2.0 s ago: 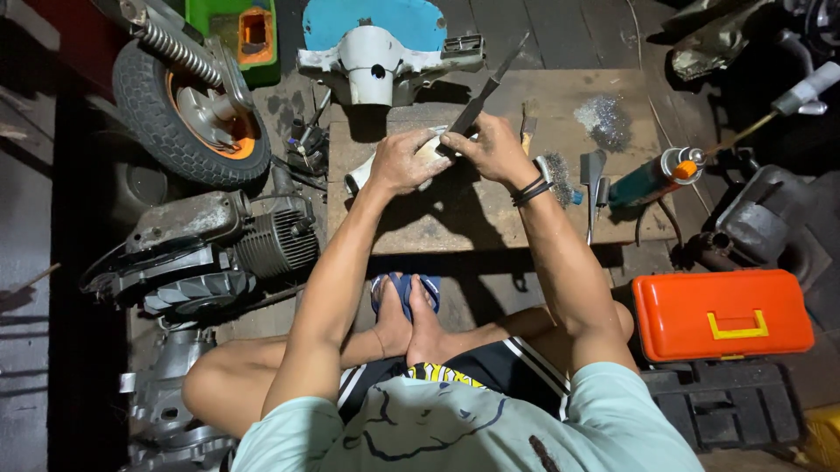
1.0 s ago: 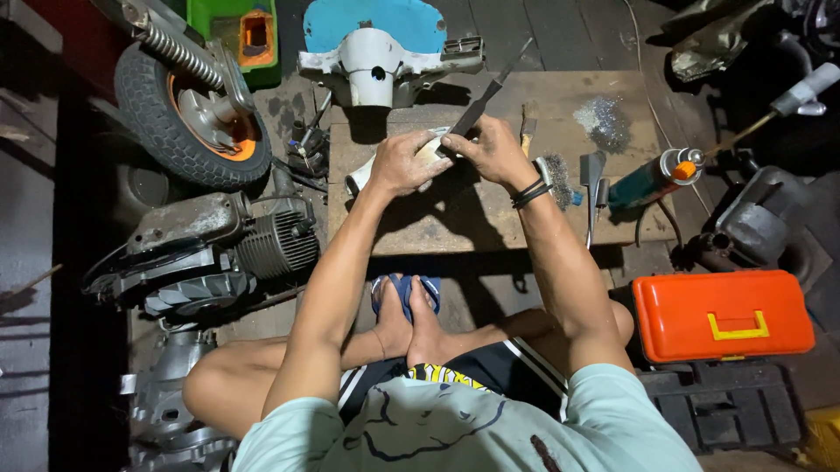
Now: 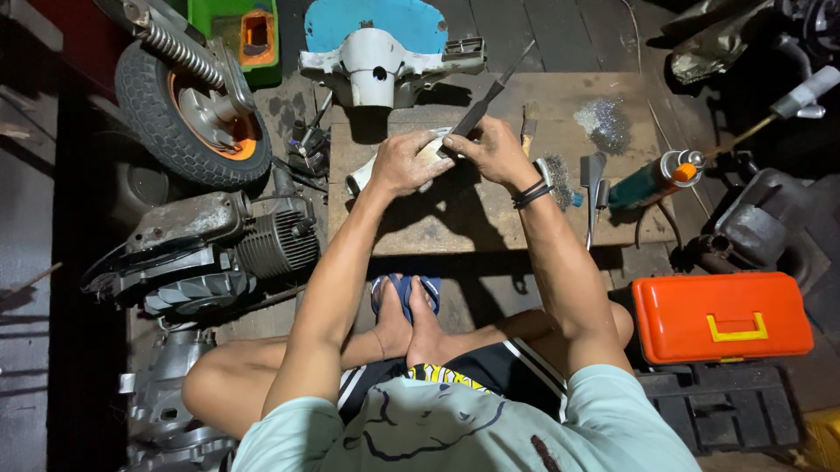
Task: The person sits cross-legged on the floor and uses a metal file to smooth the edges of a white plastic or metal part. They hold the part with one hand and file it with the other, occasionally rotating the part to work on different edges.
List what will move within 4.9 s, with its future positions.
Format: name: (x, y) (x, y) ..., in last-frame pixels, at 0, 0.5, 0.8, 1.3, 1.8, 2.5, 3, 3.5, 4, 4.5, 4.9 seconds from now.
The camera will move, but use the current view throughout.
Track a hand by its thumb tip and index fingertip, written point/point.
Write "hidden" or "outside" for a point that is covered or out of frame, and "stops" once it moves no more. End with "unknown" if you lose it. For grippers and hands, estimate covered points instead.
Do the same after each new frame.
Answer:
right hand: (448, 139)/(456, 137) (447, 138)/(456, 139) (447, 139)/(455, 139) (446, 141)/(455, 138) (447, 140)/(455, 137) (455, 125)/(460, 123) (453, 120)/(459, 120) stops

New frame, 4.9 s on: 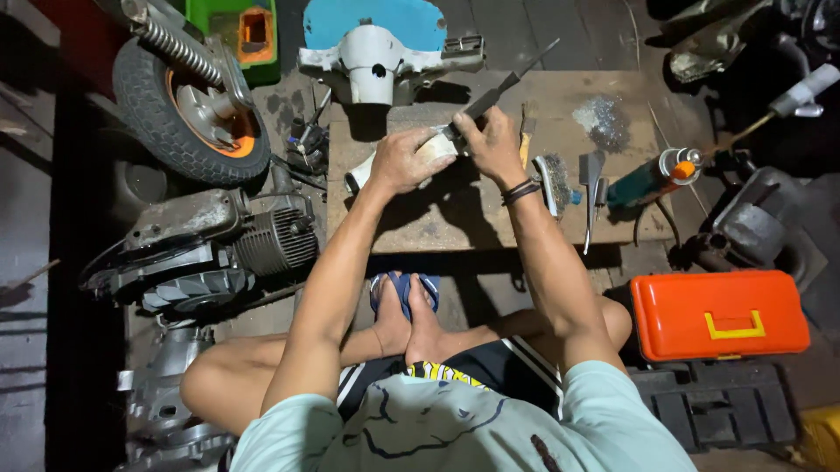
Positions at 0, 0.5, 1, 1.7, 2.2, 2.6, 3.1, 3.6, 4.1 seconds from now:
dark flat metal file: (499, 90) (496, 88) (501, 88) (494, 83) (485, 85) (488, 83) (487, 82) (472, 94) (466, 96)
right hand: (460, 116)/(463, 113) (456, 114)/(459, 111) (463, 111)/(467, 115) (453, 109)/(463, 118) (448, 118)/(456, 126) (450, 116)/(464, 124) (448, 114)/(456, 121) (444, 125)/(457, 132) (439, 137)/(448, 139)

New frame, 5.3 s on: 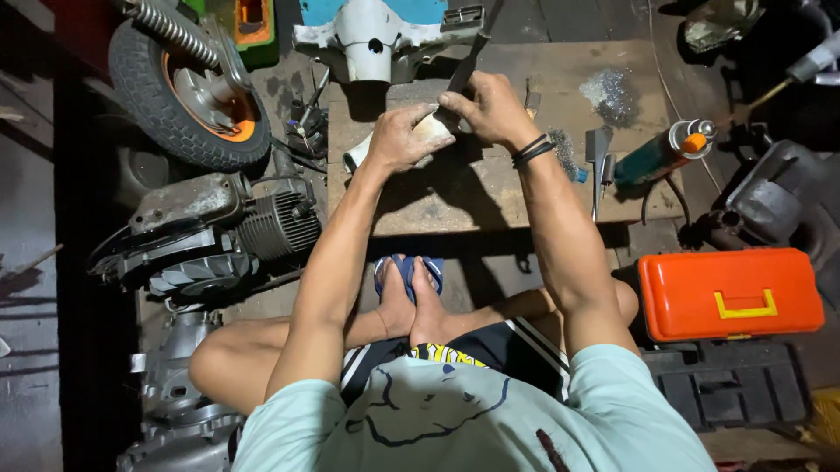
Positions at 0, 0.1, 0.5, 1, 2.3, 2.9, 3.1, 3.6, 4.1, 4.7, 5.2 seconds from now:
dark flat metal file: (474, 55) (463, 69) (471, 68) (482, 73) (479, 71) (469, 73) (465, 74) (467, 72) (465, 71) (450, 76) (453, 67)
left hand: (451, 142)/(436, 106) (451, 143)/(439, 108) (451, 143)/(441, 112) (451, 144)/(438, 112) (449, 141)/(438, 115) (449, 146)/(441, 117) (448, 145)/(436, 114) (446, 148)/(439, 115) (447, 143)/(440, 116) (444, 147)/(434, 126) (444, 144)/(431, 125)
right hand: (440, 96)/(478, 101) (439, 114)/(451, 119) (442, 107)/(456, 108) (446, 114)/(457, 116) (449, 116)/(459, 115) (443, 121)/(455, 116) (438, 121)/(451, 117) (439, 121)/(450, 116) (439, 119)/(452, 117) (429, 119)/(441, 116) (431, 110)/(445, 106)

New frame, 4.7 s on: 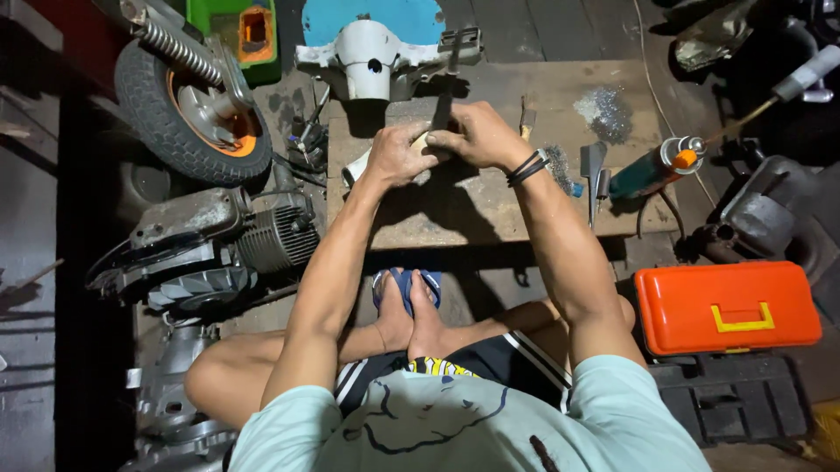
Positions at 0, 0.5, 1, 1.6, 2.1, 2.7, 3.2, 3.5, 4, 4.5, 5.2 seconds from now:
dark flat metal file: (446, 94) (449, 85) (453, 81) (457, 85) (470, 78) (466, 81) (459, 89) (465, 89) stops
right hand: (426, 135)/(438, 132) (428, 126)/(442, 122) (430, 128)/(443, 123) (428, 134)/(442, 133) (437, 128)/(445, 123) (433, 129)/(443, 130) (436, 137)/(449, 138) (441, 125)/(454, 132) (445, 135)/(456, 138) (439, 132)/(449, 137) (436, 131)/(449, 138)

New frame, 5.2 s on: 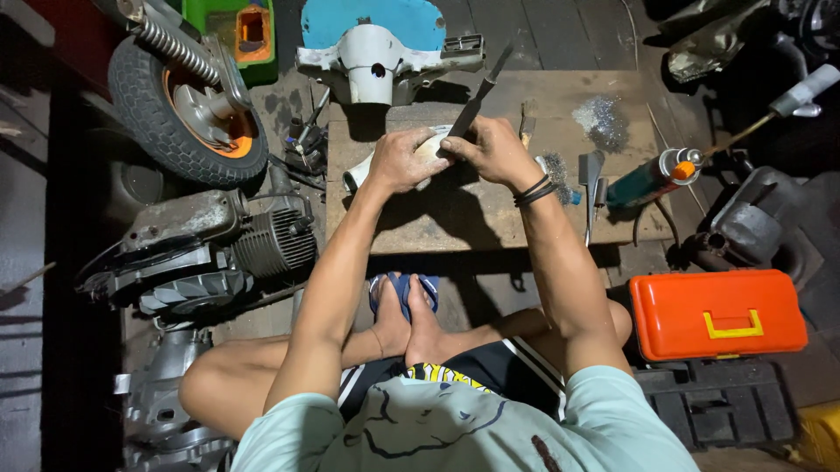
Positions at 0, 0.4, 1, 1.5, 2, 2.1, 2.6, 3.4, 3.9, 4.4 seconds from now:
dark flat metal file: (478, 98) (474, 98) (462, 99) (460, 101) (463, 102) (464, 104) (465, 101) (465, 104) (477, 98) (468, 100)

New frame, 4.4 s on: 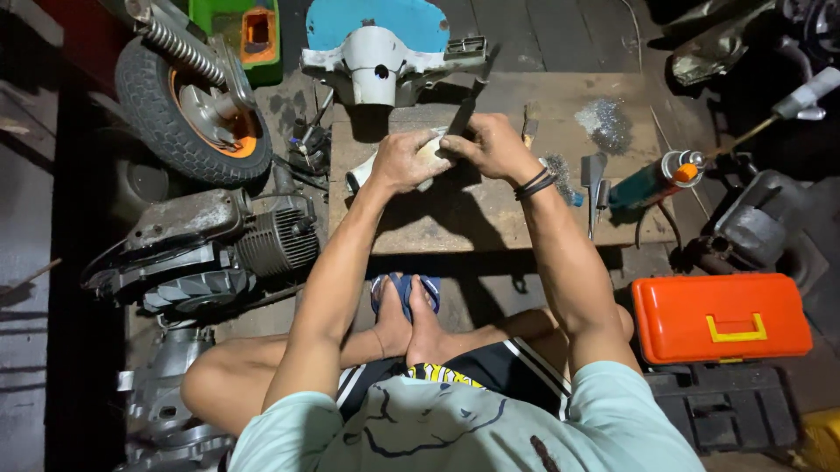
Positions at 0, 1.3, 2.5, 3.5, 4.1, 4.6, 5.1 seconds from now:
dark flat metal file: (470, 101) (484, 95) (480, 95) (482, 95) (499, 91) (487, 127) (492, 132)
left hand: (449, 166)/(440, 142) (451, 162)/(439, 141) (448, 165)/(439, 141) (448, 165)/(439, 141) (449, 161)/(437, 140) (450, 149)/(435, 147) (443, 135)/(429, 149)
right hand: (443, 138)/(454, 142) (442, 136)/(455, 139) (439, 138)/(449, 143) (437, 139)/(449, 142) (452, 118)/(459, 126) (453, 112)/(451, 111) (456, 113)/(451, 105)

